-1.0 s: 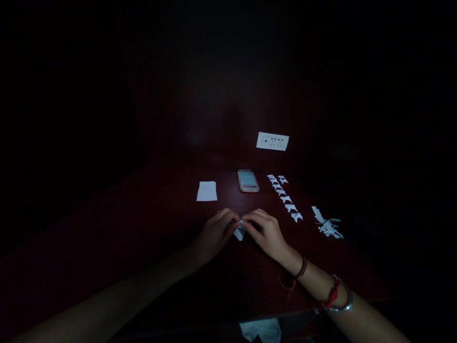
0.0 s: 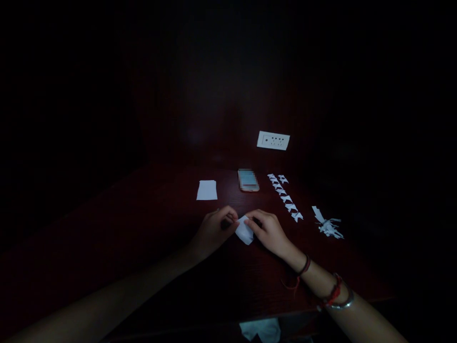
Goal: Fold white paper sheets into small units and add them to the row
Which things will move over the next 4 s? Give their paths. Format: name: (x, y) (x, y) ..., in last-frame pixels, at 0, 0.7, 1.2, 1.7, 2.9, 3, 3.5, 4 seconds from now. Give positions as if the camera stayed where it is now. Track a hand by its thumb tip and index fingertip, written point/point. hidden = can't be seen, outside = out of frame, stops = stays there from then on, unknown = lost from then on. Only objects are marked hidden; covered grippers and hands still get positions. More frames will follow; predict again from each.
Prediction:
folded white paper sheet: (244, 231) (243, 239) stops
right hand: (247, 221)/(243, 222) (246, 223)/(243, 223) (244, 226)/(242, 226) (245, 224)/(243, 225) (245, 230)/(244, 228) (246, 231)/(244, 228) (249, 225)/(245, 228) (245, 230)/(243, 230)

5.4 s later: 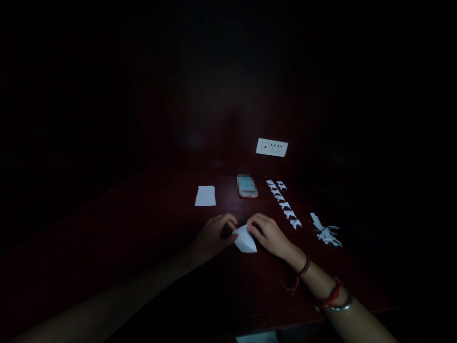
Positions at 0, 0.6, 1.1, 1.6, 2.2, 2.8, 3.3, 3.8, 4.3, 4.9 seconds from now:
folded white paper sheet: (244, 240) (241, 243) (230, 229) (239, 246) (242, 244) (244, 242) (249, 233) (249, 240) (243, 230) (242, 232)
left hand: (236, 233)/(238, 227) (240, 228)/(239, 233) (227, 215)/(226, 221) (238, 229)/(238, 232) (237, 228)/(237, 232) (237, 228)/(236, 233) (229, 221)/(232, 221) (238, 246)/(244, 244) (232, 241)/(244, 239) (236, 233)/(232, 216)
right hand: (249, 227)/(248, 230) (245, 230)/(243, 232) (257, 222)/(255, 224) (245, 232)/(244, 232) (247, 230)/(246, 232) (250, 225)/(249, 229) (256, 219)/(255, 222) (252, 227)/(249, 226) (250, 230)/(249, 215) (250, 226)/(248, 213)

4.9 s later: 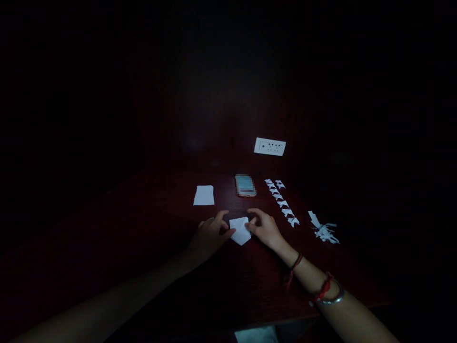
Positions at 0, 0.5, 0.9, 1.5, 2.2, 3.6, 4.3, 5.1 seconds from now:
left hand: (234, 231)/(231, 214) (234, 237)/(232, 211) (235, 236)/(238, 208) (235, 236)/(239, 210) (235, 238)/(239, 228) (237, 235)/(237, 235) (234, 232)/(237, 224) (238, 228)/(240, 227)
right hand: (248, 224)/(246, 212) (247, 223)/(244, 214) (246, 225)/(242, 216) (247, 225)/(242, 219) (247, 226)/(242, 225) (245, 233)/(242, 232) (246, 227)/(240, 224) (244, 226)/(240, 228)

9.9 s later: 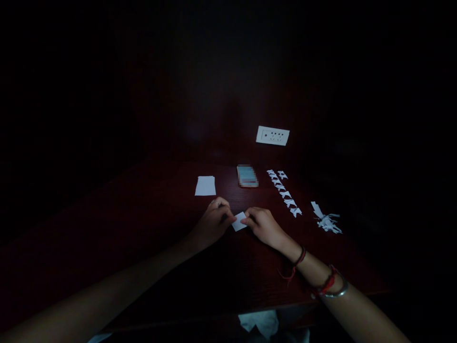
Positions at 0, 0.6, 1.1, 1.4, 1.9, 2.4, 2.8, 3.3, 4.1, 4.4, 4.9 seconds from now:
folded white paper sheet: (239, 222) (237, 228) (239, 230) (241, 232) (240, 232) (241, 231) (242, 231) (242, 230) (238, 229) stops
left hand: (235, 216)/(233, 222) (233, 225)/(232, 222) (232, 231)/(241, 230) (225, 235)/(241, 234) (223, 234)/(242, 235) (224, 234)/(242, 234) (225, 233)/(245, 229) (222, 233)/(246, 232) (216, 227)/(241, 228) (218, 226)/(240, 228) (223, 228)/(240, 229)
right hand: (243, 219)/(246, 224) (247, 230)/(239, 226) (248, 232)/(241, 231) (249, 234)/(243, 233) (249, 233)/(243, 235) (249, 227)/(247, 230) (250, 225)/(249, 227) (251, 225)/(248, 226) (251, 230)/(239, 230) (252, 230)/(239, 231) (254, 227)/(242, 226)

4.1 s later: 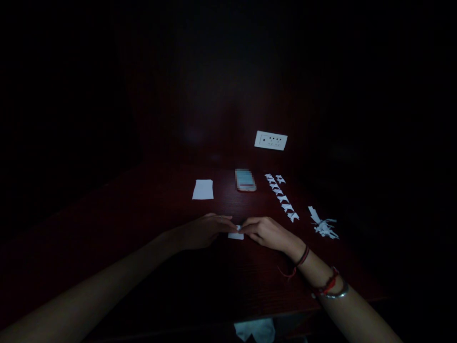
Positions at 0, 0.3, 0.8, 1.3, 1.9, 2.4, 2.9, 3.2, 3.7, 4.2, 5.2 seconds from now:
left hand: (214, 231)/(240, 233) (216, 231)/(239, 232) (222, 232)/(239, 234) (227, 236)/(240, 231) (224, 242)/(242, 234) (222, 239)/(241, 233) (230, 239)/(242, 229) stops
right hand: (250, 234)/(238, 235) (251, 235)/(238, 236) (253, 232)/(241, 231) (252, 233)/(243, 233) (247, 225)/(246, 223) (247, 228)/(245, 230) (249, 231)/(245, 235) (251, 236)/(243, 235) (252, 231)/(243, 231) (253, 232)/(245, 233) (251, 232)/(243, 227)

